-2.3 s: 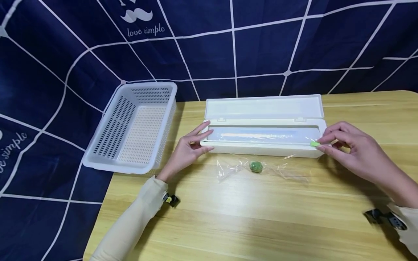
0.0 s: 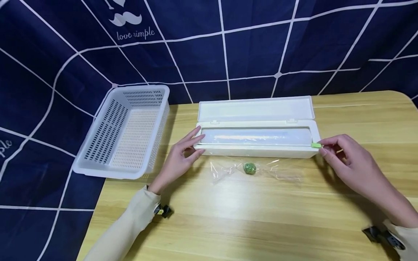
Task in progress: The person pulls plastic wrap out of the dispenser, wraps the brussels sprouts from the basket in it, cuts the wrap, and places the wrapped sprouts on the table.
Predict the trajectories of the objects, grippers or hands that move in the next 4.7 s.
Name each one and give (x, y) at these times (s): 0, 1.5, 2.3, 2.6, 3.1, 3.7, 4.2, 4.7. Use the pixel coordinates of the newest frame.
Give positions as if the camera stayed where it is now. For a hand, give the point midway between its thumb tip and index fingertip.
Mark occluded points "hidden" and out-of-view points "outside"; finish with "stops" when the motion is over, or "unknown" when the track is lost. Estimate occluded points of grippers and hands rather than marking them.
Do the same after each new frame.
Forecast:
left hand: (210, 143) (255, 172) (254, 172) (255, 178) stops
right hand: (328, 147) (259, 172) (259, 172) (259, 177) stops

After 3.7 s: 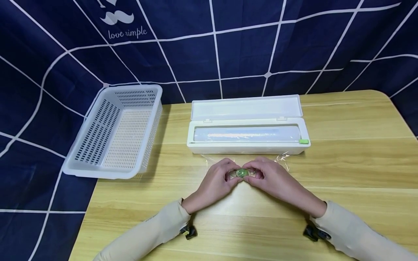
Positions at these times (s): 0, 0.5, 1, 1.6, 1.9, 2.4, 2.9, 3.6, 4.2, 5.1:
left hand: (249, 177) (248, 173) (250, 174) (251, 178) (250, 175) (250, 173) (251, 171) (249, 169) stops

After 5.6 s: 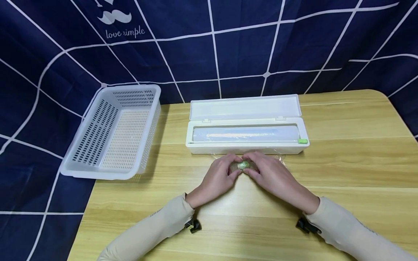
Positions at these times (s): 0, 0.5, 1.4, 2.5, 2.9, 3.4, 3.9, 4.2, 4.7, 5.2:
left hand: (248, 168) (248, 166) (226, 156) (247, 169) (246, 170) (246, 169) (247, 171) (247, 172) (246, 173) (247, 177)
right hand: (250, 165) (249, 166) (253, 167) (253, 168) (251, 174) (249, 174) (248, 175) (250, 174) (251, 176) (251, 179)

